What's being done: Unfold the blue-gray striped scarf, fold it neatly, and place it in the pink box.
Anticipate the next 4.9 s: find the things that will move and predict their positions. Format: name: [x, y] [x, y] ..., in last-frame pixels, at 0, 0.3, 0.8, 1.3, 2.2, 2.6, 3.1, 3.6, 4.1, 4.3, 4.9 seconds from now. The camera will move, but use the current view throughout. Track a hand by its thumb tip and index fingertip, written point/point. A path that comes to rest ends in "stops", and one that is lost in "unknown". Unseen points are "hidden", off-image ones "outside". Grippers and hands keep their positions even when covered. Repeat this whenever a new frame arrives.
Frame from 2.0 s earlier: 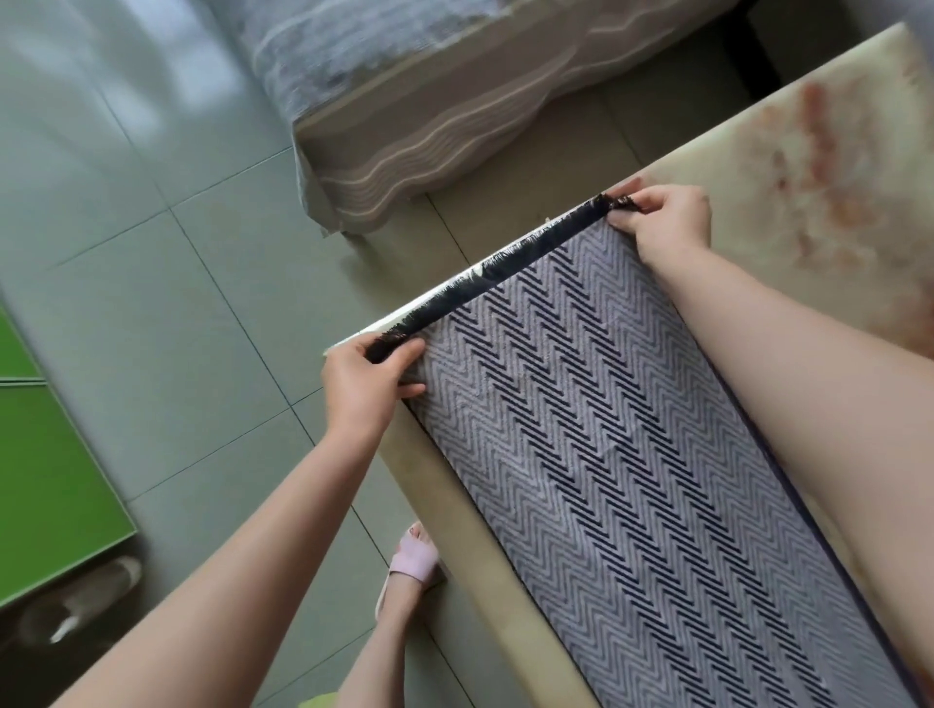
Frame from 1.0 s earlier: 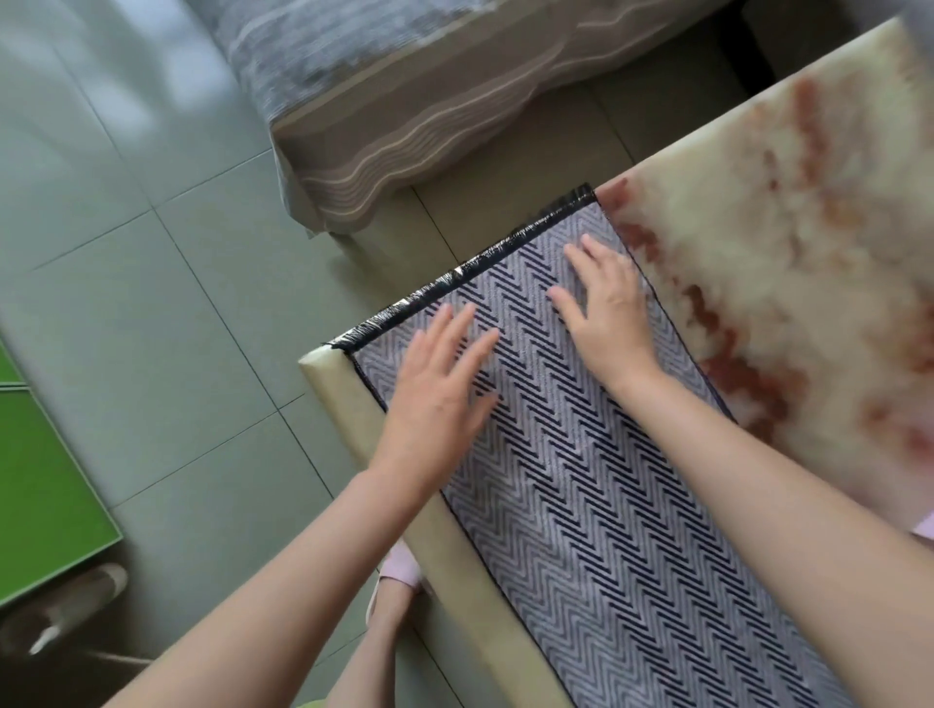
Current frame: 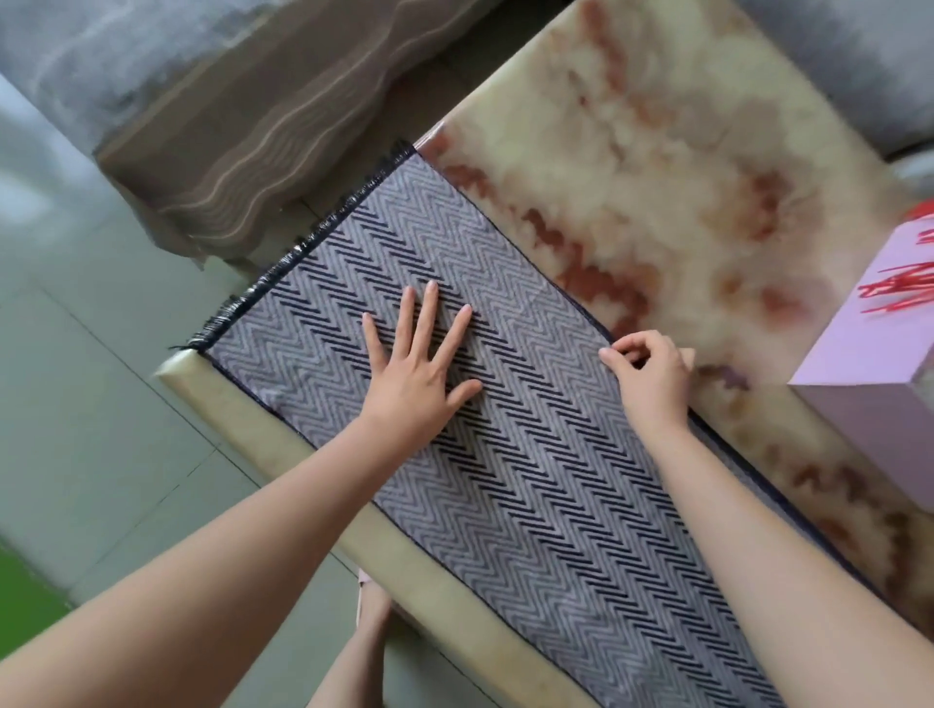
blue-gray zigzag striped scarf: [533, 489] [532, 489] [537, 485] [550, 483] [604, 529] [612, 520] [622, 526] [662, 553] [712, 603] [746, 635] [812, 692]
left hand: [483, 375]/[463, 303] [486, 371]/[465, 300] [507, 353]/[490, 283] [577, 383]/[581, 318] [696, 521]/[696, 438] [704, 529]/[698, 439] [757, 551]/[769, 483] [851, 668]/[872, 602] outside/[907, 658] outside/[930, 676] outside
right hand: [603, 347]/[612, 350] [598, 360]/[615, 361] [625, 341]/[633, 342] [690, 462]/[704, 452] [780, 528]/[801, 543] [806, 554]/[820, 543] [830, 548]/[838, 547] outside outside outside outside

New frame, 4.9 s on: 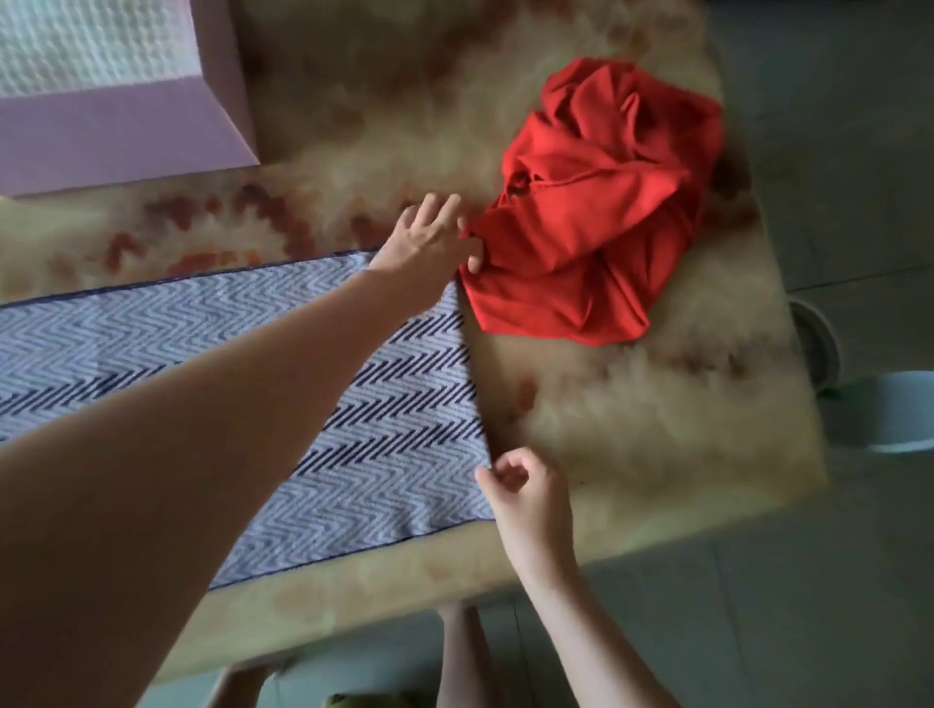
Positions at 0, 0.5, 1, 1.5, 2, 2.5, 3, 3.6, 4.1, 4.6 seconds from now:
blue-gray zigzag striped scarf: [204, 423] [266, 440] [266, 441] [267, 443] [389, 436] [236, 448] outside outside outside outside
left hand: [449, 257]/[470, 260] [445, 276]/[475, 242] [435, 270]/[440, 225] [456, 253]/[451, 196] [607, 241]/[622, 190] [381, 262]/[381, 213] [142, 301]/[129, 278] [197, 439]/[186, 430] [172, 557]/[163, 566] outside
right hand: [478, 468]/[491, 478] [485, 506]/[496, 509] [487, 514]/[498, 515] [508, 515]/[522, 517] [650, 505]/[665, 508] [409, 556]/[426, 551] [171, 590]/[182, 586] [202, 322]/[133, 342] [143, 329]/[121, 325] outside

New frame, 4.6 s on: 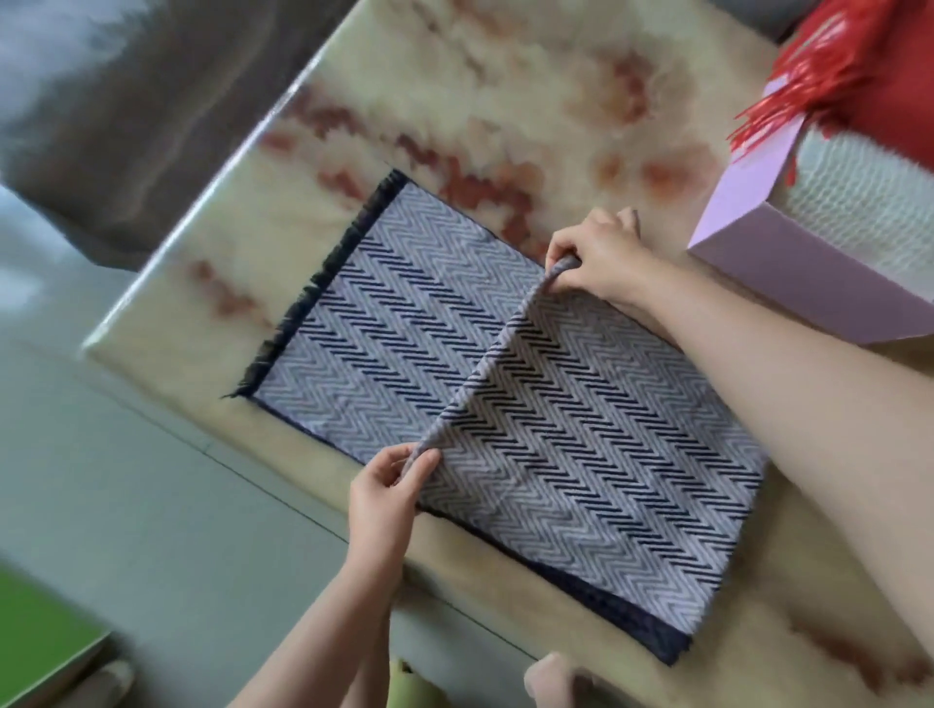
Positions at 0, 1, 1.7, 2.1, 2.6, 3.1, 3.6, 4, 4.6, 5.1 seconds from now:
blue-gray zigzag striped scarf: [504, 409] [456, 366] [455, 379] [449, 371] [466, 358] [479, 366] [487, 372] [490, 377] [488, 377] [501, 378]
left hand: [435, 450]/[431, 451] [261, 365]/[260, 366] [258, 360]/[254, 371] [253, 376]/[230, 369] [456, 512]/[462, 484] [492, 571]/[506, 547] [507, 567]/[515, 564] [530, 589]/[552, 557] [544, 589]/[553, 574] [580, 588]/[573, 569]
right hand: [540, 282]/[542, 267] [392, 190]/[398, 184] [401, 186]/[411, 178] [431, 220]/[436, 209] [551, 563]/[566, 551] [593, 620]/[605, 620] [601, 617]/[613, 628] [567, 613]/[619, 603] [585, 606]/[601, 594] [581, 593]/[609, 583]

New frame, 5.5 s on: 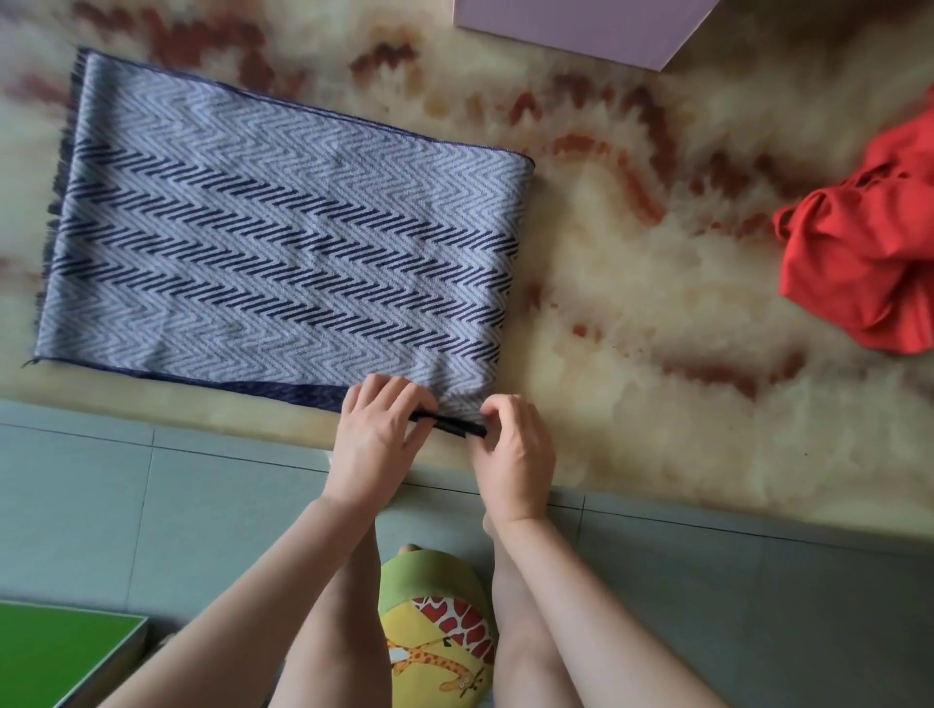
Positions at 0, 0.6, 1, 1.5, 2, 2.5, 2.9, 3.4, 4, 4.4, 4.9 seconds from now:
blue-gray zigzag striped scarf: [285, 236] [291, 246] [286, 249] [286, 257] [299, 257] [297, 255] [311, 263] [315, 262] [323, 264] [331, 266] [344, 270]
left hand: [429, 415]/[424, 407] [448, 421]/[471, 433] [484, 408]/[465, 441] [473, 426]/[478, 419] [471, 411]/[485, 423] [446, 415]/[460, 417] [467, 428]/[481, 420] [479, 426]/[490, 420] [480, 432]/[481, 440] [487, 437]/[478, 442] [523, 429]/[518, 431]
right hand: [481, 429]/[485, 411] [474, 424]/[485, 415] [556, 273]/[549, 247] [495, 191]/[508, 186] [517, 172]/[529, 156] [505, 134]/[533, 112] [509, 177]/[530, 166] [520, 184]/[542, 184] [535, 183]/[564, 181] [542, 189]/[549, 166] [542, 161]/[561, 155]

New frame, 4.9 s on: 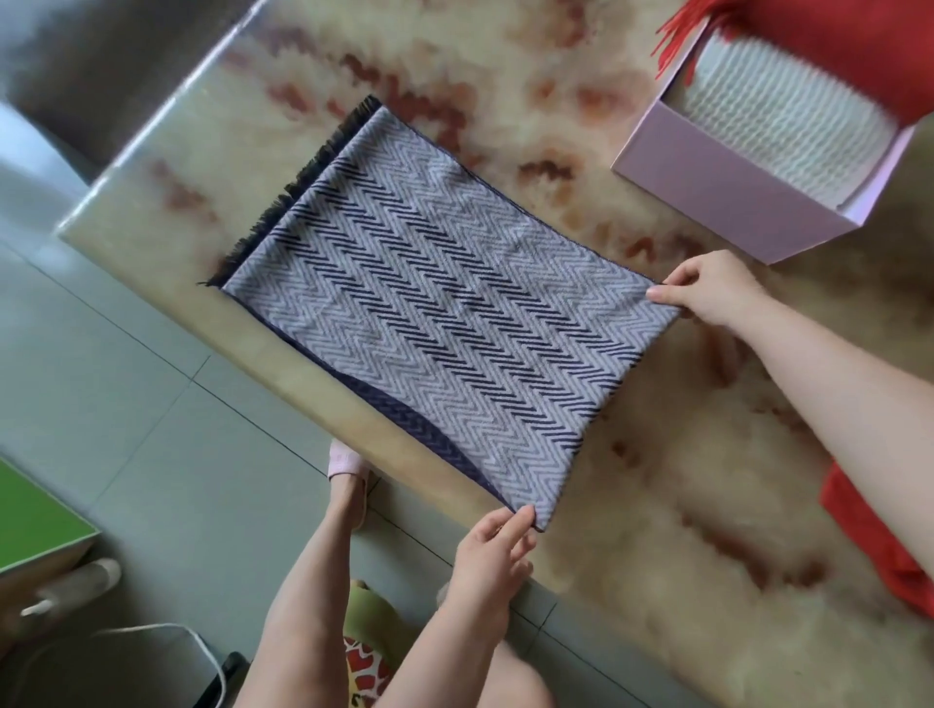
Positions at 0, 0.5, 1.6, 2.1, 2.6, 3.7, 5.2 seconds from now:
blue-gray zigzag striped scarf: [445, 311] [450, 308] [446, 298] [446, 295] [442, 290] [372, 250] [360, 249]
left hand: [537, 513]/[531, 513] [539, 508]/[526, 518] [556, 524]/[541, 486] [549, 511]/[537, 501] [517, 482]/[505, 479] [263, 314]/[265, 318] [278, 297]/[233, 292]
right hand: [642, 295]/[660, 297] [646, 314]/[685, 302] [654, 310]/[692, 292] [661, 305]/[681, 288] [690, 313]/[642, 315] [435, 148]/[430, 140] [389, 130]/[408, 122]

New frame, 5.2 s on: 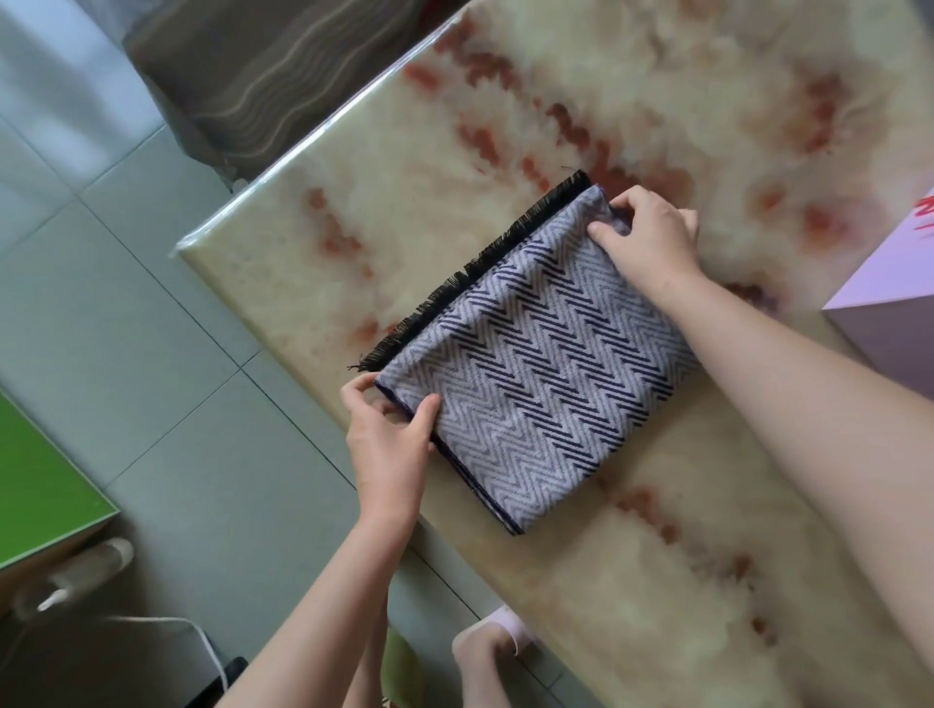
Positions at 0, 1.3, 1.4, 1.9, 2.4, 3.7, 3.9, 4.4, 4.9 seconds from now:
blue-gray zigzag striped scarf: [533, 350] [557, 356] [558, 357] [585, 358] [615, 306] [627, 298] [616, 312] [619, 345] [854, 400]
left hand: [433, 391]/[383, 374] [434, 367]/[424, 356] [429, 367]/[418, 348] [469, 315]/[485, 284] [609, 178]/[620, 187] [562, 238]/[555, 188] [548, 243]/[570, 196] [560, 289]/[622, 211] [789, 351]/[847, 296]
right hand: [593, 213]/[610, 203] [521, 501]/[539, 506] [524, 503]/[568, 499] [563, 518]/[589, 473] [727, 339]/[714, 363] [667, 382]/[703, 348] [653, 384]/[673, 350] [665, 433]/[697, 366] [891, 494]/outside

